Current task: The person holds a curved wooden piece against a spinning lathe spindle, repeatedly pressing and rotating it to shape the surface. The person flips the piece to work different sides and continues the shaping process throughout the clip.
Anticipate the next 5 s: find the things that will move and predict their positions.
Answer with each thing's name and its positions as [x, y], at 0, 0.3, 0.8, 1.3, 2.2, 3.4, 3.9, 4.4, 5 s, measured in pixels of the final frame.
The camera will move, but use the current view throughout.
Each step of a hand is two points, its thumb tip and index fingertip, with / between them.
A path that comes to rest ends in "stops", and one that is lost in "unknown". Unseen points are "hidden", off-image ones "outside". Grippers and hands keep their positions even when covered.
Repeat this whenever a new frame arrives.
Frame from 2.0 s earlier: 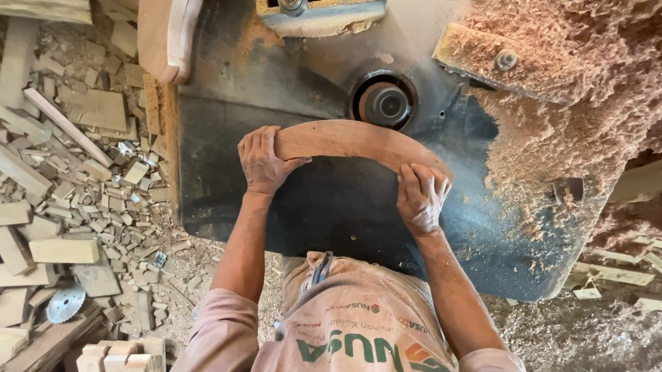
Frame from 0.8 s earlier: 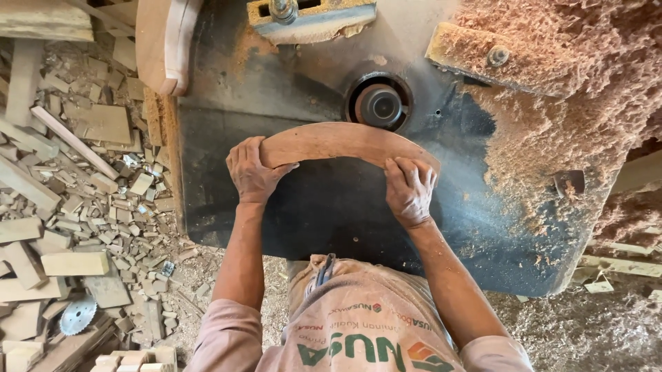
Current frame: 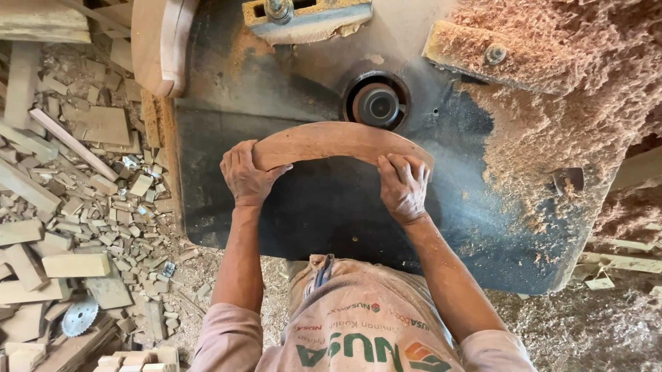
curved wooden piece: [335, 139] [332, 138] [330, 139] [327, 139] [321, 140] [297, 145] [310, 151] [309, 145] [301, 145]
left hand: [292, 166]/[255, 143] [291, 167]/[253, 145] [288, 170]/[251, 148] [285, 172]/[247, 151] [280, 175]/[242, 155] [266, 178]/[230, 166] [278, 178]/[246, 159] [277, 174]/[242, 155] [271, 173]/[236, 158]
right hand: [381, 165]/[380, 159] [379, 164]/[378, 158] [375, 163]/[374, 157] [372, 162]/[370, 156] [366, 161]/[364, 154] [352, 161]/[344, 155] [365, 174]/[364, 168] [361, 168]/[359, 160] [355, 165]/[352, 157]

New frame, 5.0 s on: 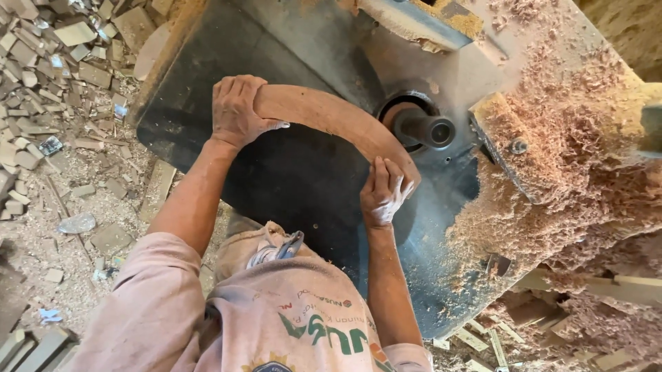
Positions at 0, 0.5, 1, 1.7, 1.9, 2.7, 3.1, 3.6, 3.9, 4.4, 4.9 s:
curved wooden piece: [337, 117] [334, 114] [331, 111] [327, 109] [326, 109] [321, 106] [319, 105] stops
left hand: [285, 122]/[264, 86] [279, 119]/[258, 84] [276, 119]/[255, 83] [275, 119]/[249, 83] [274, 118]/[247, 82] [267, 117]/[242, 81] [269, 117]/[239, 81] [267, 118]/[238, 81] [266, 118]/[236, 82] stops
right hand: [375, 165]/[378, 157] [371, 161]/[373, 154] [368, 158]/[370, 151] [366, 155]/[367, 148] [365, 153]/[366, 147] [362, 150]/[364, 143] [360, 149]/[362, 142] [360, 148]/[362, 141] stops

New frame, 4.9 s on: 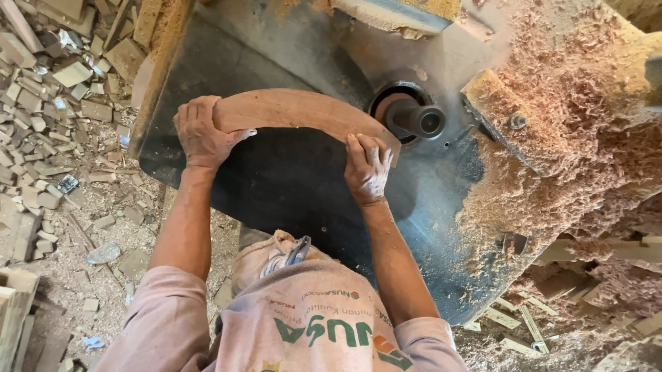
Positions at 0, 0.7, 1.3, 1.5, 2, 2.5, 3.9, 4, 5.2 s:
curved wooden piece: [301, 109] [299, 109] [293, 109] [282, 115] [261, 197] [265, 209] [181, 179] [185, 179] [196, 187]
left hand: [255, 134]/[218, 103] [252, 134]/[216, 105] [250, 139]/[209, 110] [240, 150]/[199, 122] [212, 218]/[170, 203] [223, 186]/[199, 157] [155, 207]/[150, 186] [163, 194]/[157, 174] [240, 249]/[216, 231]
right hand: [349, 143]/[348, 136] [347, 141]/[346, 135] [343, 140]/[341, 133] [331, 143]/[329, 135] [309, 224]/[342, 199] [297, 253]/[326, 247] [243, 243]/[258, 220] [250, 249]/[264, 221] [253, 250]/[262, 218]

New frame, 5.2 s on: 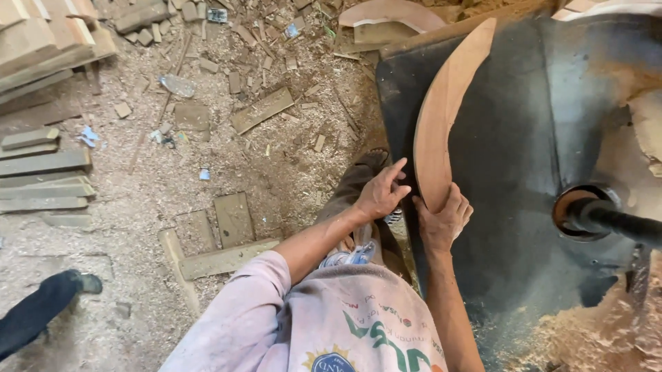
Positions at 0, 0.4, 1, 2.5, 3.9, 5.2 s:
curved wooden piece: [435, 119] [432, 121] [435, 122] [496, 181] [563, 191] [575, 193]
left hand: [409, 188]/[405, 159] [414, 191]/[412, 162] [422, 220]/[419, 180] [481, 132]/[527, 99] [540, 155]/[573, 118] [558, 149]/[588, 117]
right hand: [413, 198]/[454, 183] [410, 201]/[452, 186] [428, 237]/[462, 231] [491, 254]/[467, 236] [556, 253]/[566, 259] [572, 254]/[580, 256]

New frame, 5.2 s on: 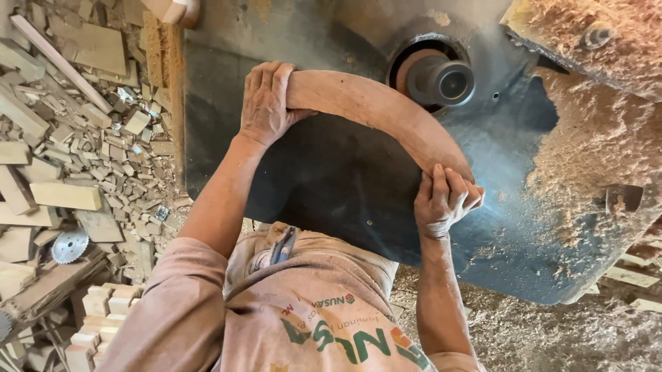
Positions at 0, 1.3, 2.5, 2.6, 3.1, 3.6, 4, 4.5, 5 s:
curved wooden piece: [381, 107] [376, 102] [367, 97] [363, 95] [388, 112] [388, 109] [385, 107] [383, 105] [380, 103]
left hand: [319, 107]/[292, 69] [316, 106]/[285, 65] [304, 105]/[273, 65] [301, 105]/[268, 64] [324, 117]/[301, 73] [321, 113]/[297, 70] [321, 111]/[294, 68] [319, 109]/[291, 68] [317, 109]/[287, 68]
right hand: [432, 170]/[438, 168] [428, 163]/[434, 161] [416, 157]/[426, 152] [414, 155]/[422, 149] [431, 175]/[443, 172] [432, 170]/[442, 167] [430, 169]/[440, 165] [430, 167]/[439, 162] [427, 165]/[437, 161]

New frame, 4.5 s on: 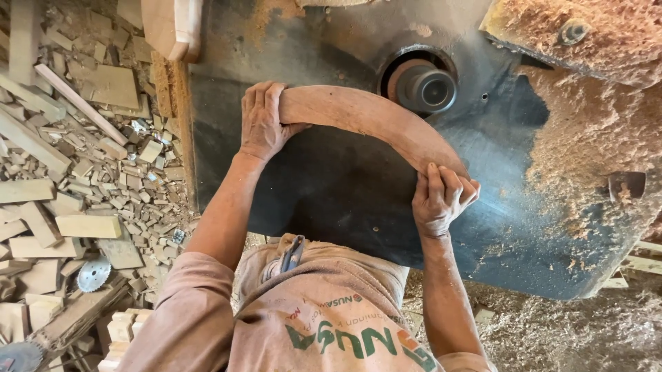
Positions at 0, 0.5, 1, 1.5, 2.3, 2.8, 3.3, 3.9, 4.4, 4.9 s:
curved wooden piece: [372, 115] [370, 114] [369, 112] [366, 111] [363, 111] [360, 109] [356, 109] [326, 149] [315, 203] [291, 225]
left hand: [313, 124]/[284, 89] [311, 125]/[281, 89] [310, 124]/[278, 90] [306, 123]/[276, 88] [303, 123]/[271, 88] [300, 123]/[268, 89] [296, 123]/[264, 88] [254, 159]/[222, 139] [276, 202]/[250, 182] [341, 285]/[348, 277]
right hand: [423, 169]/[431, 164] [420, 168]/[429, 163] [419, 167]/[427, 161] [416, 165]/[425, 159] [416, 162]/[421, 157] [413, 161]/[420, 154] [410, 159]/[417, 152] [392, 185]/[441, 163] [378, 230]/[406, 222] [368, 250]/[376, 246]

